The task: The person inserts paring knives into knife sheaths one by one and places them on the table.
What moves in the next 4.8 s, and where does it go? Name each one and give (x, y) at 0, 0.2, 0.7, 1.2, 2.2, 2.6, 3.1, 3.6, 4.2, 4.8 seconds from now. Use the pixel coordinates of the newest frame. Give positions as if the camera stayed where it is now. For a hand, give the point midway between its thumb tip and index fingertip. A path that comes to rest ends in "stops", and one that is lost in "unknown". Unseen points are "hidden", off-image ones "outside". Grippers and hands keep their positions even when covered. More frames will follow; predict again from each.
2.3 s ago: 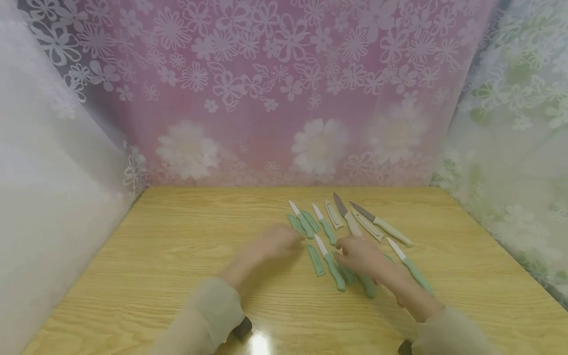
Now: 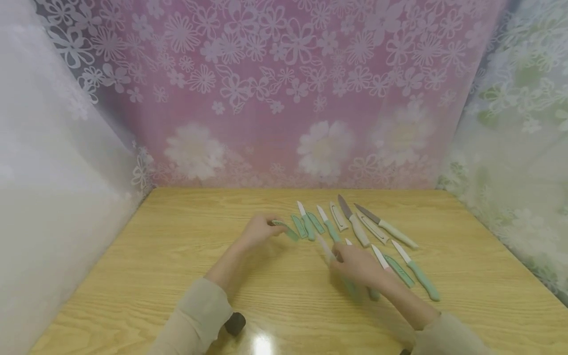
green paring knife with white blade: (335, 262) (329, 255) (319, 256) (318, 255) (314, 254) stops
green knife sheath: (285, 229) (282, 221) (280, 216) (281, 217) (282, 223) (283, 224) (283, 224) (286, 227) (288, 228) (290, 230)
left hand: (294, 227) (289, 218) (283, 214) (285, 213) (288, 216) (289, 217) (291, 218) (294, 220) (297, 221) (299, 223)
right hand: (339, 261) (330, 249) (321, 250) (318, 250) (314, 249) stops

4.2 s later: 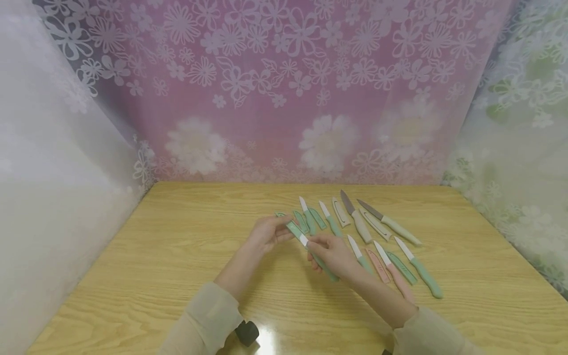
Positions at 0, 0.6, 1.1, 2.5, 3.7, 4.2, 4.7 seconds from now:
green paring knife with white blade: (312, 252) (312, 252) (312, 249) (299, 241) hidden hidden hidden
right hand: (312, 244) (312, 242) (313, 242) (307, 258) (359, 257) (366, 261) (372, 263)

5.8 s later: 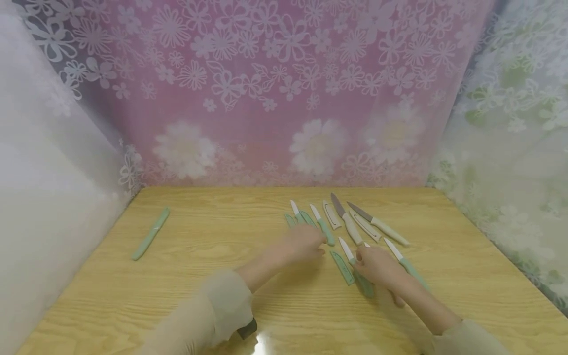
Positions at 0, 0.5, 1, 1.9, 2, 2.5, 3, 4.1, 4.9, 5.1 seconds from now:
green paring knife with white blade: (357, 267) (356, 267) (357, 268) (358, 262) (358, 261) (344, 256) (335, 261) (329, 251) stops
green knife sheath: (342, 267) (344, 270) (340, 273) (322, 257) (316, 248) (293, 230) (291, 227) (284, 219) stops
left hand: (329, 249) (343, 259) (334, 266) (316, 257) (314, 250) (297, 227) (293, 224) (293, 212) (296, 211) (298, 212)
right hand: (364, 265) (363, 268) (360, 266) (365, 266) (363, 263) (351, 262) (340, 263) (333, 252) stops

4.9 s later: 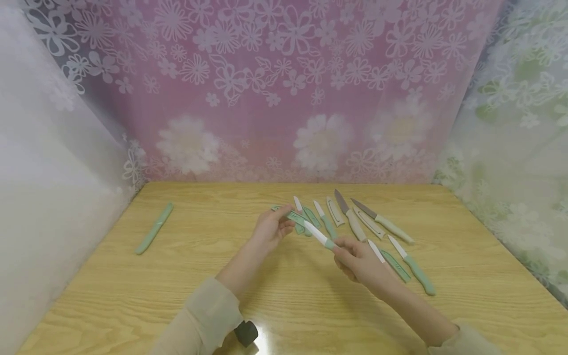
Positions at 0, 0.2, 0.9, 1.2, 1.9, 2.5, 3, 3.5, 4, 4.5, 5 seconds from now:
green knife sheath: (290, 215) (290, 215) (292, 218) (294, 217) (296, 221) (298, 223) (298, 224) (300, 224) (299, 224) (301, 226) (305, 228)
left hand: (299, 208) (301, 209) (303, 212) (304, 211) (307, 214) (309, 216) (311, 217) (310, 218) (312, 219) (313, 220) (315, 223)

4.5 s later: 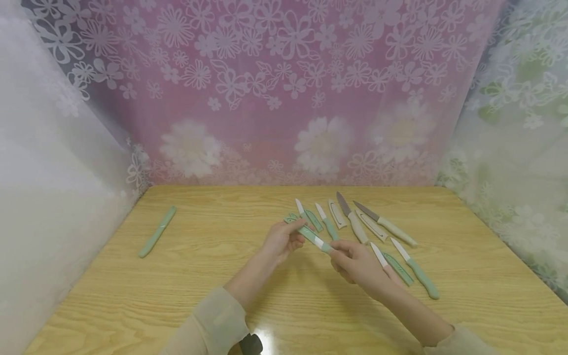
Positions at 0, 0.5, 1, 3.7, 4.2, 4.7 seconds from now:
green paring knife with white blade: (330, 250) (328, 250) (314, 248) hidden (178, 237) (178, 237)
green knife sheath: (302, 229) (305, 230) (298, 222) hidden (188, 219) (188, 219)
left hand: (314, 223) (316, 225) (309, 219) (217, 217) (340, 241) (381, 268)
right hand: (333, 252) (331, 252) (321, 270) (401, 262) (400, 272) (399, 276)

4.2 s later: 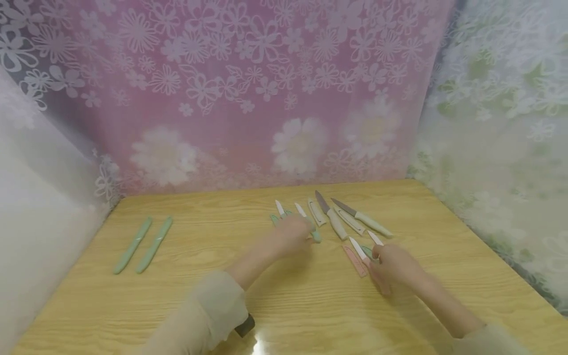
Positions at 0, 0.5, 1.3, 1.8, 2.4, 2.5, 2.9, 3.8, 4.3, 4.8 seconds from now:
pink paring knife with white blade: (370, 265) (369, 265) (369, 269) (367, 267) (351, 251) (344, 249) (318, 246) (306, 246) (305, 239) (306, 240)
pink knife sheath: (355, 260) (358, 265) (343, 272) (321, 259) (288, 228) (282, 225) (272, 217) (266, 211) stops
left hand: (318, 237) (358, 260) (343, 270) (323, 262) (298, 228) (294, 224) (278, 215) (277, 205) stops
right hand: (375, 262) (374, 266) (374, 271) (375, 272) (354, 254) (348, 254) (325, 252) (314, 252) (310, 244) (310, 245)

